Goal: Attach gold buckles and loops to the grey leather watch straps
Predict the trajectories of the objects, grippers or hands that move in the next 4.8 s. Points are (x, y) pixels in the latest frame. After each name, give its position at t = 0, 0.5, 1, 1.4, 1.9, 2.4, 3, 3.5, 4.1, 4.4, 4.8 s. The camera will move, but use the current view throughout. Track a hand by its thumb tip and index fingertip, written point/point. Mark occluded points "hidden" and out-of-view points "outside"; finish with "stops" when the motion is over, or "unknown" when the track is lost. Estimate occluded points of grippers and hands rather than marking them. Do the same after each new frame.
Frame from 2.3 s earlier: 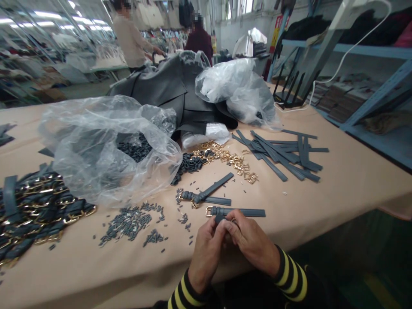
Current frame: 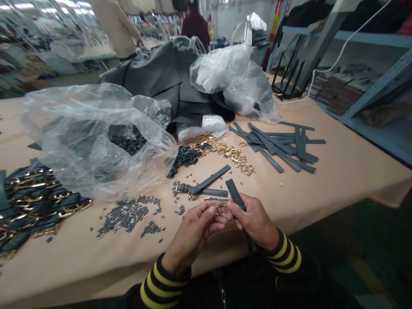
grey leather strap: (242, 209) (237, 212) (235, 226) (232, 219) (234, 218) (233, 218) (225, 220) (227, 219) (229, 230) (219, 217) (205, 203)
gold buckle: (221, 209) (217, 210) (215, 212) (226, 220) (224, 222) (224, 220) (225, 222) (228, 216) (214, 228) (203, 212) (191, 205)
left hand: (218, 207)/(225, 205) (218, 212)/(220, 208) (213, 208)/(216, 206) (228, 213)/(224, 214) (224, 218)/(226, 218) (222, 215)/(222, 214) (224, 215)/(220, 216) (219, 224)/(232, 219) (222, 230)/(214, 231) (210, 211)/(205, 216) (202, 201)/(203, 209)
right hand: (226, 203)/(228, 209) (234, 208)/(232, 210) (234, 226)/(232, 229) (228, 219)/(230, 219) (226, 221)/(224, 220) (227, 217)/(227, 219) (227, 222)/(229, 217) (228, 218)/(233, 220) (229, 233)/(230, 233) (220, 220)/(220, 221) (207, 197)/(206, 201)

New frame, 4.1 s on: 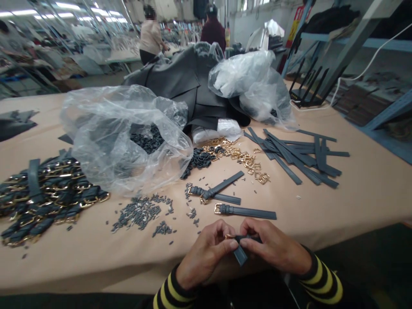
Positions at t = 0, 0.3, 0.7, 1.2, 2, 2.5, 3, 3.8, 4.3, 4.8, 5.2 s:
grey leather strap: (245, 241) (231, 223) (212, 201) (213, 191) (236, 201) (243, 205) (244, 209) (244, 212) (243, 209) (241, 209) (248, 217)
gold buckle: (229, 237) (217, 218) (204, 209) (201, 206) (215, 218) (214, 218) (217, 223) (221, 226) (224, 230) (227, 234) (225, 236)
small grey leather loop: hidden hidden hidden (210, 154) (231, 209) (241, 211) (235, 217) (236, 222) (234, 225) (232, 232) (237, 223)
left hand: (239, 241)/(229, 241) (225, 218)/(219, 223) (216, 206)/(216, 215) (211, 201)/(212, 211) (226, 215)/(226, 223) (224, 215)/(223, 223) (228, 218)/(227, 227) (233, 223)/(234, 229) (229, 218)/(233, 227) (246, 236)/(238, 226) (233, 229)/(234, 231)
right hand: (243, 244)/(244, 243) (235, 229)/(234, 230) (222, 203)/(220, 207) (213, 161)/(212, 159) (230, 216)/(234, 212) (245, 216)/(234, 208) (239, 218)/(232, 213) (238, 220)/(235, 217) (235, 220)/(232, 220) (231, 222)/(237, 231) (241, 218)/(241, 222)

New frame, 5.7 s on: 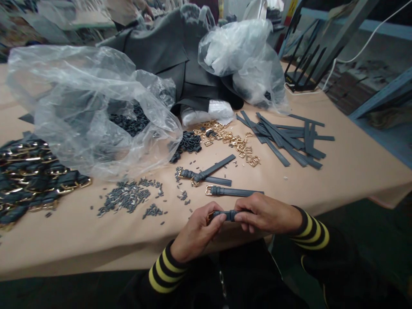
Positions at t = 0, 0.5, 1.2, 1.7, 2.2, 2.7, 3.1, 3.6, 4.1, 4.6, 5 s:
grey leather strap: (237, 215) (234, 212) (234, 196) (232, 180) (235, 185) stops
grey leather strap: hidden hidden hidden hidden (274, 129) (244, 169) (250, 194) (230, 213) (229, 212) (230, 214) (227, 211)
gold buckle: (211, 216) hidden hidden hidden (208, 190) stops
small grey leather loop: (231, 215) (228, 212) (227, 201) (224, 194) (221, 188) stops
left hand: (226, 215)/(223, 222) (223, 211)/(221, 219) (228, 199)/(229, 199) (226, 182)/(226, 187) (203, 179)/(203, 171) (228, 194)/(230, 197) (223, 198)/(222, 202) (214, 199)/(216, 199) (213, 201)/(214, 205) (212, 202)/(212, 198) (219, 210)/(225, 209)
right hand: (236, 219)/(243, 227) (231, 214)/(236, 218) (229, 205)/(234, 207) (230, 182)/(234, 183) (276, 138)/(278, 138) (239, 183)/(239, 187) (241, 206)/(241, 215) (226, 213)/(227, 216) (224, 213)/(222, 213) (223, 213)/(221, 212) (221, 215)/(219, 213)

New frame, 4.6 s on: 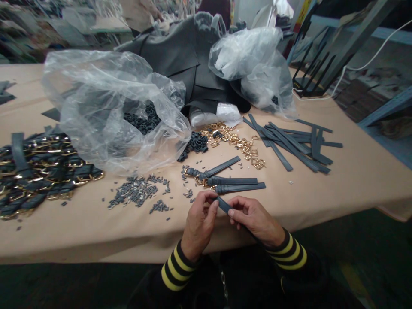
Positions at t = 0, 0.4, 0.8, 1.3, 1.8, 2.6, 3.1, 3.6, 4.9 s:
grey leather strap: (234, 214) (232, 211) (235, 199) (241, 199) (240, 188) (238, 202) (229, 197) (252, 182) (250, 198)
small grey leather loop: hidden hidden hidden (202, 142) (224, 182) (231, 198) (231, 201) hidden hidden
left hand: (217, 201)/(218, 197) (224, 209)/(229, 209) (202, 164)/(205, 166) (203, 149)/(208, 150) (231, 185)/(224, 183) (226, 196)/(226, 193) (235, 200)/(235, 203) (241, 168)/(242, 176) (238, 192)/(236, 203)
right hand: (227, 213)/(226, 212) (226, 213)/(224, 212) (229, 197)/(230, 201) (231, 190)/(231, 199) (236, 186)/(234, 193) (238, 201)/(235, 211) (232, 196)/(230, 193) (250, 181)/(247, 192) (237, 198)/(237, 203)

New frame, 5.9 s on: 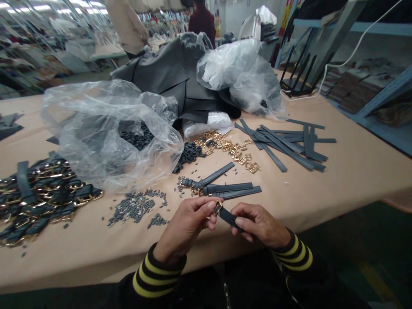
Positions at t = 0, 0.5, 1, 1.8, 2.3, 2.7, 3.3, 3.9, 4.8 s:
grey leather strap: (236, 223) (235, 213) (234, 212) (229, 210) (236, 228) (229, 218) (215, 189) (211, 192) (226, 195)
gold buckle: (218, 209) (227, 215) (227, 215) (232, 213) (222, 224) (210, 210) (192, 196) (193, 201) (204, 210)
small grey leather loop: (232, 221) hidden hidden hidden hidden hidden hidden hidden (218, 207)
small grey leather loop: hidden hidden hidden hidden hidden hidden (199, 152) (216, 183) (225, 206)
left hand: (219, 205)/(224, 203) (230, 208)/(227, 211) (223, 208)/(227, 211) (226, 216)/(228, 209) (231, 232)/(227, 230) (220, 210)/(215, 215) (203, 191)/(203, 202) (203, 197)/(204, 203) (216, 206)/(215, 212)
right hand: (234, 220)/(230, 222) (229, 214)/(226, 210) (231, 213)/(230, 217) (231, 211)/(238, 210) (229, 229)/(230, 227) (228, 219)/(229, 222) (201, 155)/(202, 155) (216, 182)/(213, 181) (224, 202)/(225, 206)

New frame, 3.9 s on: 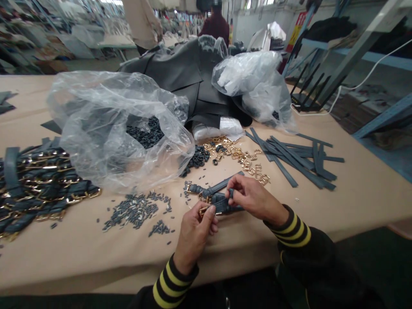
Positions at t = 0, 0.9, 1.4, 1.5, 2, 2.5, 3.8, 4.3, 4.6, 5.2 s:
grey leather strap: (224, 203) (242, 208) (243, 211) (244, 211) (243, 212) (246, 211) (234, 192) (228, 193) (239, 210) (240, 229)
gold buckle: (204, 211) (217, 222) (219, 226) (220, 226) (223, 227) (226, 234) (209, 211) (207, 208) (207, 218) (216, 232)
small grey leather loop: hidden (233, 220) (233, 224) (233, 225) (233, 228) (232, 231) (218, 204) (216, 202) (223, 213) (227, 229)
small grey leather loop: (230, 193) (240, 220) (239, 225) (238, 225) (237, 226) (237, 231) (223, 200) (222, 198) (230, 212) (234, 229)
small grey leather loop: hidden hidden hidden hidden hidden (222, 164) (217, 161) (228, 163) (229, 174) (229, 174)
left hand: (216, 207)/(215, 214) (231, 219)/(229, 226) (232, 223)/(231, 229) (233, 223)/(230, 229) (233, 224)/(235, 232) (241, 236)/(240, 227) (219, 203)/(219, 212) (217, 204)/(215, 207) (221, 215)/(220, 220) (230, 230)/(228, 238)
right hand: (231, 192)/(228, 192) (240, 216)/(240, 220) (240, 224)/(235, 227) (239, 222)/(235, 221) (241, 227)/(237, 225) (239, 234)/(235, 234) (220, 161)/(221, 161) (227, 165)/(224, 164) (243, 215)/(250, 224) (239, 233)/(251, 241)

